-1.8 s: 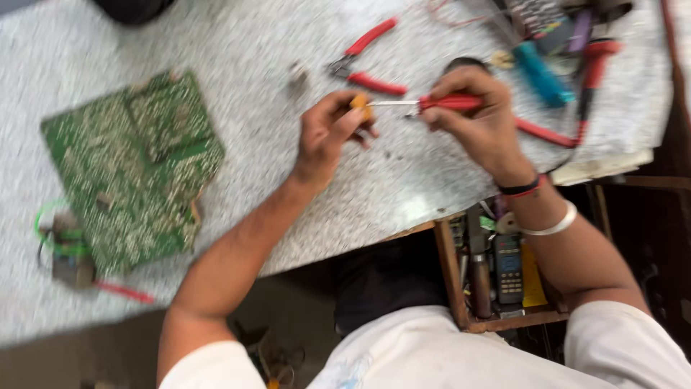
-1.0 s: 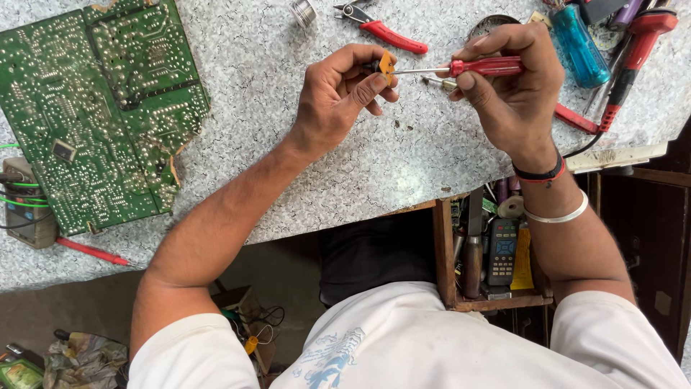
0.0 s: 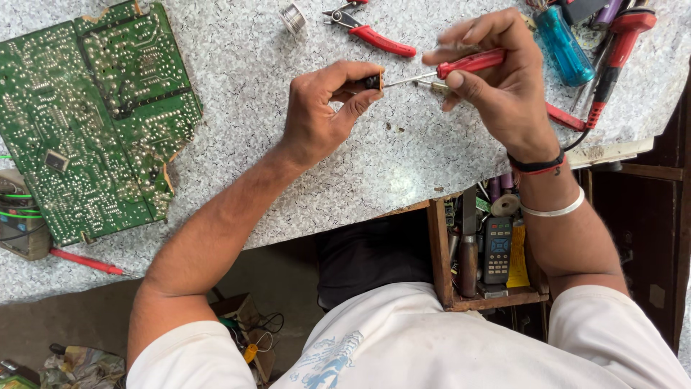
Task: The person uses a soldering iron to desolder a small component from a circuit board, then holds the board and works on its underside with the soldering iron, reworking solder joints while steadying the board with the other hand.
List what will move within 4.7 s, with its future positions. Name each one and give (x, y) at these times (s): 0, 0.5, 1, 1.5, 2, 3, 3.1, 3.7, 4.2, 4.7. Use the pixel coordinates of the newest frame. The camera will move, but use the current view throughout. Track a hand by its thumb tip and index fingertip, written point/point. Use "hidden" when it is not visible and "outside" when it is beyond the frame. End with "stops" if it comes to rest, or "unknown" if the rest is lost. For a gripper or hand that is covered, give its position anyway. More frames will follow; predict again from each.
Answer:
small black component with orange board piece: (374, 82) (371, 112) (334, 119) (325, 113) (367, 111) (410, 85) (415, 86) (462, 65) (453, 40) (433, 77)
small red-handled screwdriver: (449, 69) (446, 83) (411, 106) (400, 97) (442, 90) (503, 57) (506, 57) (538, 33) (546, 14) (518, 47)
left hand: (380, 97)/(378, 75) (379, 126)/(375, 106) (343, 133)/(339, 113) (333, 127)/(329, 106) (375, 120)/(372, 97) (419, 98)/(417, 72) (425, 98)/(422, 71) (465, 73)/(474, 42) (457, 48)/(472, 4) (437, 82)/(448, 45)
right hand: (453, 75)/(473, 44) (453, 88)/(493, 10) (409, 113)/(444, 51) (389, 101)/(432, 23) (445, 103)/(496, 11) (506, 64)/outside (502, 62)/outside (554, 21)/outside (548, 23)/outside (522, 54)/outside

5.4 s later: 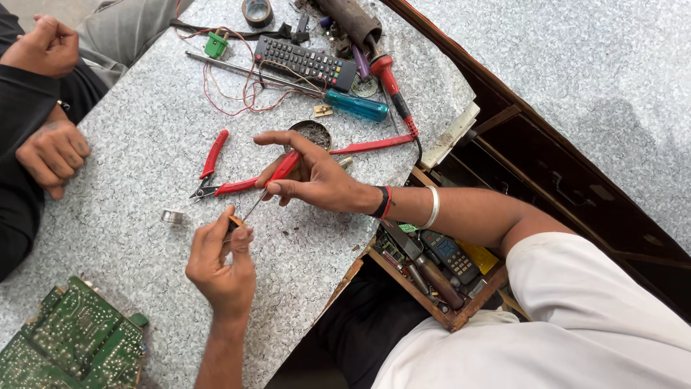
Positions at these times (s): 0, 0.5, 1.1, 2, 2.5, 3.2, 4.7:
small black component with orange board piece: (234, 225) (260, 209) (255, 204) (257, 198) (236, 189) (231, 178) (243, 176)
small red-handled screwdriver: (275, 179) (287, 168) (282, 171) (283, 158) (280, 165) (280, 156) (287, 156)
left hand: (244, 226)/(231, 208) (255, 217)/(254, 205) (249, 210)/(251, 198) (256, 202)/(252, 190) (234, 193)/(232, 182) (239, 185)/(225, 169) (248, 181)/(244, 167)
right hand: (272, 189)/(258, 138) (294, 169)/(293, 116) (291, 171)/(287, 113) (286, 155)/(284, 127) (286, 171)/(285, 160) (288, 169)/(282, 155) (288, 151)/(281, 169)

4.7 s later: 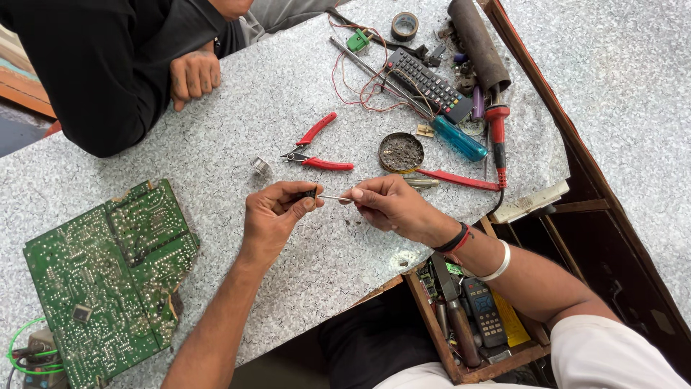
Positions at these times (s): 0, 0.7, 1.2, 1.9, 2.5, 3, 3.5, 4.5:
small black component with orange board piece: (309, 194) (321, 204) (327, 209) (337, 198) (335, 191) (334, 185) (329, 187) (319, 195)
small red-handled screwdriver: (360, 200) (345, 166) stops
left hand: (312, 201)/(313, 187) (329, 211)/(326, 196) (335, 215)/(330, 199) (341, 216)/(331, 192) (348, 212)/(337, 189) (333, 191)/(329, 185) (334, 201)/(322, 183) (330, 202)/(319, 180)
right hand: (359, 191)/(345, 203) (338, 197)/(339, 180) (329, 216)/(328, 198) (333, 189)/(333, 188) (342, 178)/(332, 177) (342, 180)/(330, 168) (334, 186)/(324, 177) (327, 201)/(319, 186)

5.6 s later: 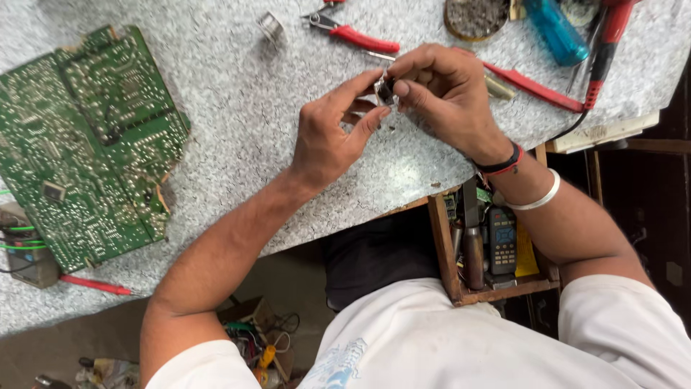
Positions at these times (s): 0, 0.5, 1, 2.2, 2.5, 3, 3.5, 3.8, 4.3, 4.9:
small black component with orange board piece: (385, 90) (383, 92) (387, 97) (364, 86) (361, 84) (336, 97) (347, 99) (349, 92) (360, 110) (358, 124)
red and black soldering iron: (615, 19) (615, 19) (615, 19) (615, 19) (615, 19) (615, 19) outside outside (486, 114) (454, 135)
left hand: (390, 115)/(382, 69) (386, 118)/(380, 75) (388, 120)/(385, 78) (370, 108)/(356, 80) (363, 105)/(351, 77) (356, 96)/(341, 86) (365, 107)/(358, 94) (364, 103)/(360, 83) (373, 118)/(361, 105) (369, 131)/(358, 118)
right hand: (399, 89)/(394, 72) (396, 93)/(390, 74) (398, 84)/(393, 62) outside outside (611, 68)/(589, 41) (581, 37)/(564, 14) (679, 22)/(690, 20) (507, 119)/(505, 96) (488, 148)/(478, 130)

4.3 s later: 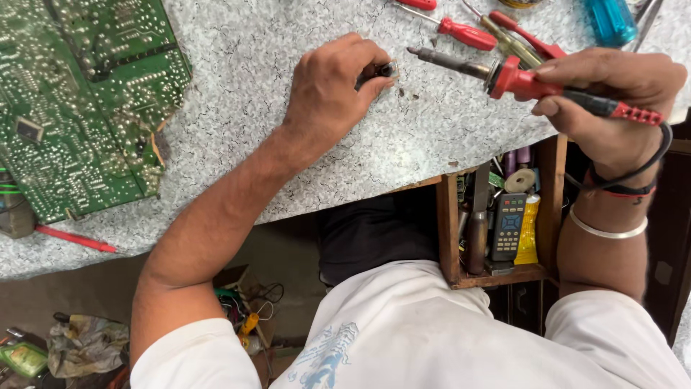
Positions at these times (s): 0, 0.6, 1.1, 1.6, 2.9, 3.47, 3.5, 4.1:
small black component with orange board piece: (380, 71) (377, 86) (380, 87) (379, 87) (381, 89) (386, 88) stops
red and black soldering iron: (529, 85) (492, 97) (486, 102) (497, 103) (503, 103) (504, 125) (504, 126) (503, 131)
left hand: (392, 82)/(382, 66) (387, 96)/(378, 79) (391, 96)/(377, 84) (391, 98)/(377, 84) (391, 98)/(380, 86) (395, 99)/(385, 86) stops
right hand: (540, 98)/(541, 72) (518, 126)/(512, 105) (514, 125)/(507, 108) (531, 110)/(530, 101) (526, 106)/(529, 97) (524, 150)/(516, 126) (524, 153)/(515, 129) (519, 153)/(512, 131)

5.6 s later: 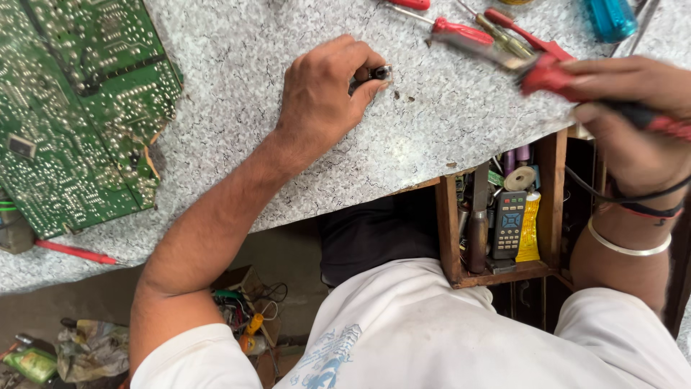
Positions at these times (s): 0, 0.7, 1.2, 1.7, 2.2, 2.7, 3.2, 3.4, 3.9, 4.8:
small black component with orange board piece: (378, 73) (372, 30) (383, 33) (385, 51) (379, 62) (377, 71) (377, 76) (374, 77) (371, 75) (373, 61)
red and black soldering iron: (563, 83) outside outside stops
left hand: (384, 85)/(375, 73) (379, 40)/(368, 23) (394, 43)/(398, 21) (401, 63)/(405, 42) (383, 75)/(389, 52) (381, 88)/(385, 63) (383, 90)/(387, 69) (384, 90)/(386, 71) (386, 88)/(388, 71) (383, 76)/(383, 53)
right hand: (578, 98)/(579, 80) outside (555, 11)/outside (401, 54)/(397, 32) (393, 66)/(381, 43) (393, 79)/(378, 50) (387, 79)/(372, 50) (386, 80)/(371, 50) (381, 82)/(374, 53) (441, 12)/outside

